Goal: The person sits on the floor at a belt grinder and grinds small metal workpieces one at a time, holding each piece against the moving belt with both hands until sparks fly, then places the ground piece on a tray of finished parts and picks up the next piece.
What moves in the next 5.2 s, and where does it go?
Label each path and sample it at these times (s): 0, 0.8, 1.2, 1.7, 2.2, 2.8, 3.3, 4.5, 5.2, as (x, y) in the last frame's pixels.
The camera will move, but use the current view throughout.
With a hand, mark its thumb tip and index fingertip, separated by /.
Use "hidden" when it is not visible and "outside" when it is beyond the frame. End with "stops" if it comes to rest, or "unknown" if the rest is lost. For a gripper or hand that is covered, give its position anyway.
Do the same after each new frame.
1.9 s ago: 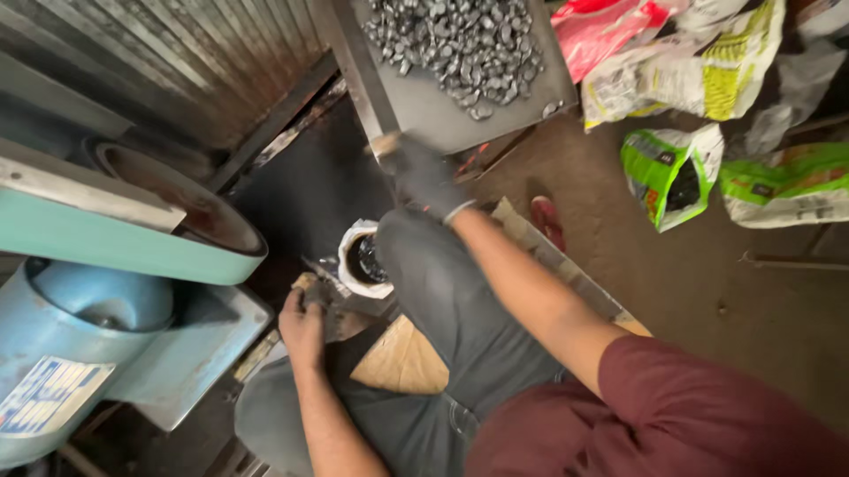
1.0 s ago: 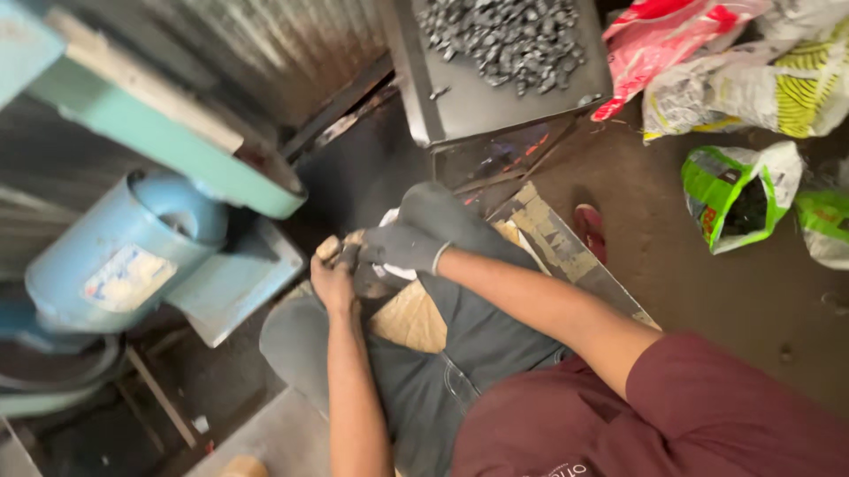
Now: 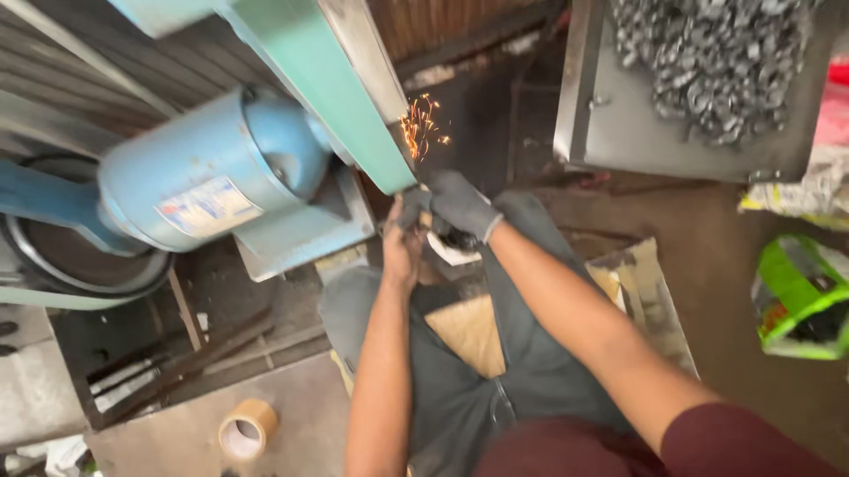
small metal workpiece: (423, 189) (416, 193) (426, 207) (419, 184) (425, 206) (418, 193) (435, 202) hidden hidden
left hand: (406, 211)/(415, 188) (415, 217)/(408, 207) (411, 215)/(412, 211) (404, 210)/(412, 190) (408, 229)/(407, 214) (407, 217)/(404, 206) (410, 222)/(415, 212) (460, 225)/(460, 189) (414, 237)/(399, 204)
right hand: (411, 192)/(410, 190) (428, 212)/(429, 200) (437, 199)/(431, 190) (438, 189)/(429, 177) (432, 226)/(430, 218) (419, 202)/(421, 190) (436, 210)/(437, 190) (536, 140)/(546, 115) (445, 245)/(441, 244)

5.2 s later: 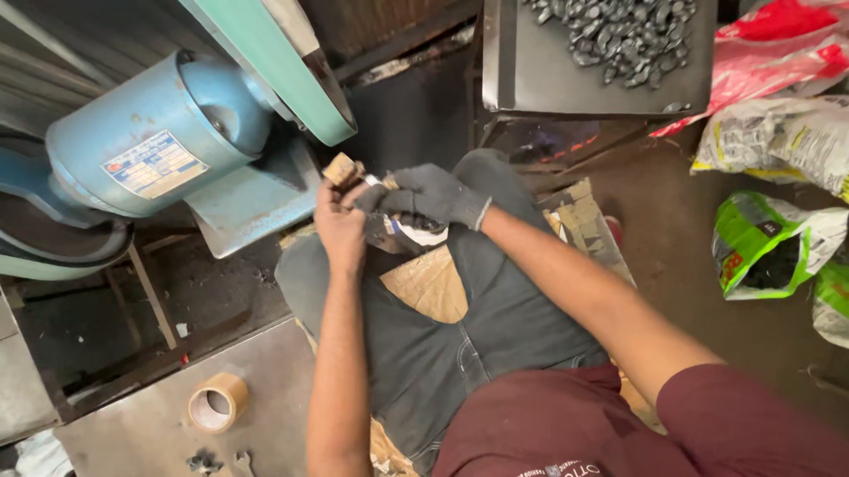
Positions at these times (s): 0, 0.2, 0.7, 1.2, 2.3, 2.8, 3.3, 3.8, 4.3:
small metal workpiece: (371, 180) (369, 180) (366, 168) (375, 166) (365, 162) (376, 171) (372, 150) hidden hidden
left hand: (366, 206)/(349, 174) (353, 194)/(364, 202) (368, 188)/(361, 173) (363, 180)/(374, 176) (357, 189)/(349, 178) (360, 194)/(357, 179) (357, 178)/(373, 163) (385, 220)/(382, 201) (414, 223)/(414, 194)
right hand: (389, 203)/(388, 204) (368, 188)/(377, 193) (371, 188)/(379, 178) (386, 158)/(381, 158) (365, 166)/(365, 155) (378, 175)/(378, 154) (371, 132)/(370, 135) (572, 82)/(593, 84) (517, 93)/(528, 91)

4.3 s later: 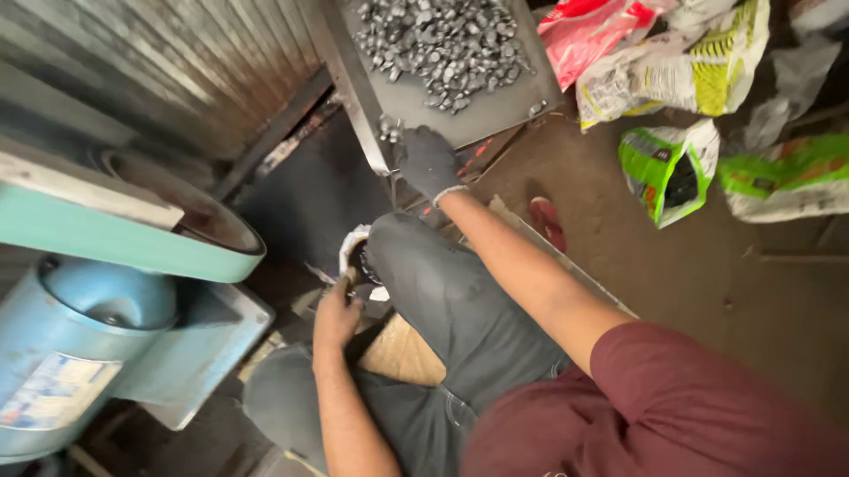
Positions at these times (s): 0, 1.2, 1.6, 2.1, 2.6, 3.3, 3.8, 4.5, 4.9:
small metal workpiece: hidden hidden (327, 289) (306, 280) (286, 270) (291, 266) (318, 272) (280, 249) (303, 272)
left hand: (358, 298)/(346, 271) (331, 256)/(343, 233) (329, 271)/(288, 278) (339, 298)/(295, 281) (288, 299)/(289, 278) (294, 288)/(295, 268) (314, 290)/(319, 291) (268, 296)/(280, 262) (301, 297)/(290, 284)
right hand: (396, 148)/(405, 142) (370, 193)/(364, 177) (346, 287)/(330, 272) (353, 308)/(348, 296) (290, 286)/(297, 279) (303, 274)/(307, 273) (314, 287)/(305, 273) (289, 237)/(280, 234) (312, 290)/(316, 279)

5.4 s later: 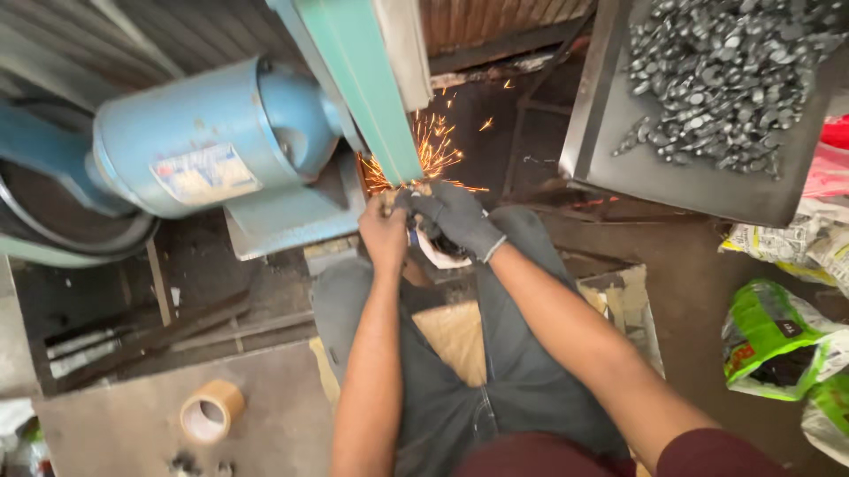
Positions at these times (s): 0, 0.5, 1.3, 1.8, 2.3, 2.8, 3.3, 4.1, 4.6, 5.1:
small metal workpiece: (411, 187) (426, 206) hidden hidden hidden hidden hidden hidden hidden hidden
small metal workpiece: hidden hidden hidden hidden (454, 211) (442, 221) (421, 189) (425, 187) (434, 209) (424, 171)
left hand: (399, 209)/(397, 196) (405, 217)/(414, 206) (431, 244)/(435, 221) (451, 242)/(449, 215) (457, 215)/(456, 183) (431, 240)/(417, 206) (402, 216)/(407, 195) (409, 211)/(413, 190) (416, 214)/(415, 222) (394, 202)/(414, 186)
right hand: (418, 202)/(419, 197) (434, 200)/(437, 190) (605, 133)/(633, 130) (593, 134)/(603, 112) (486, 234)/(459, 218) (452, 247)/(446, 236) (416, 198)/(421, 195) (421, 191)/(420, 195) (441, 214)/(432, 198) (438, 169)/(432, 170)

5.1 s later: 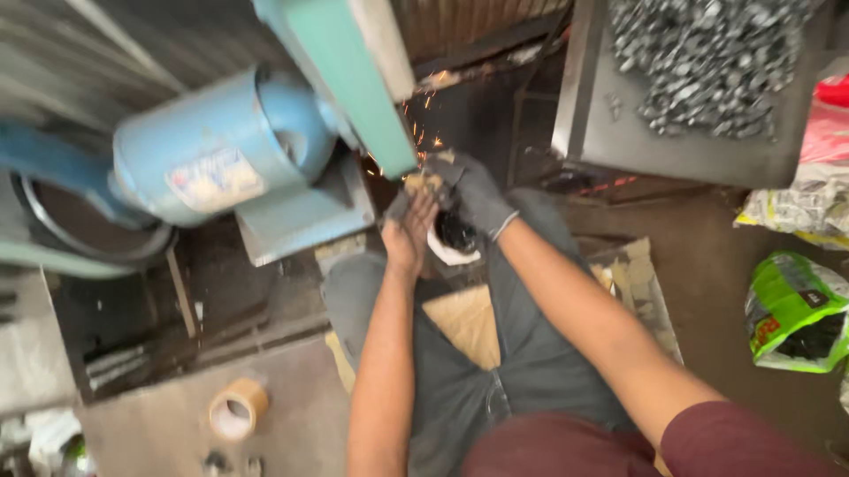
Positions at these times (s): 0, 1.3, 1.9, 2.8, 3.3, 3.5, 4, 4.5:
small metal workpiece: (423, 167) (432, 198) (427, 170) hidden hidden hidden hidden hidden
small metal workpiece: hidden hidden hidden hidden (541, 136) (503, 155) (414, 200) (426, 180)
left hand: (396, 199)/(415, 182) (412, 210)/(419, 193) (400, 211)/(412, 183) (425, 233)/(423, 215) (458, 220)/(464, 191) (437, 229)/(435, 203) (414, 219)/(406, 199) (409, 206)/(414, 187)
right hand: (436, 164)/(430, 165) (435, 195)/(437, 178) (439, 162)/(433, 154) (525, 128)/(531, 117) (536, 147)/(559, 104) (449, 232)/(453, 202) (429, 227)/(432, 224) (419, 184)/(420, 191)

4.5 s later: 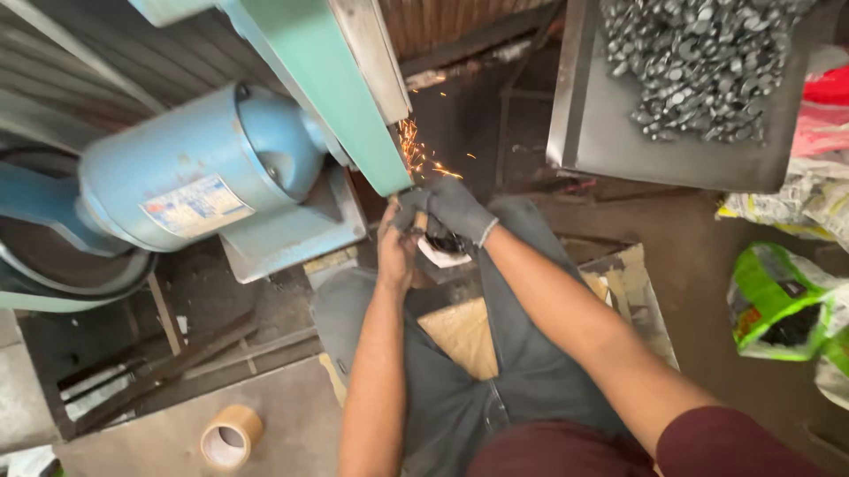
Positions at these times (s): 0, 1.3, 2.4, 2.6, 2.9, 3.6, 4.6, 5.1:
left hand: (399, 216)/(403, 194) (405, 208)/(401, 202) (387, 219)/(381, 206) (394, 205)/(397, 204) (399, 209)/(397, 202) (390, 218)/(402, 200) (445, 245)/(449, 220) (436, 229)/(414, 205)
right hand: (409, 193)/(410, 200) (427, 198)/(420, 195) (407, 204)/(404, 192) (411, 202)/(415, 201) (419, 211)/(416, 186) (422, 171)/(420, 161) (603, 130)/(615, 109) (448, 247)/(454, 235)

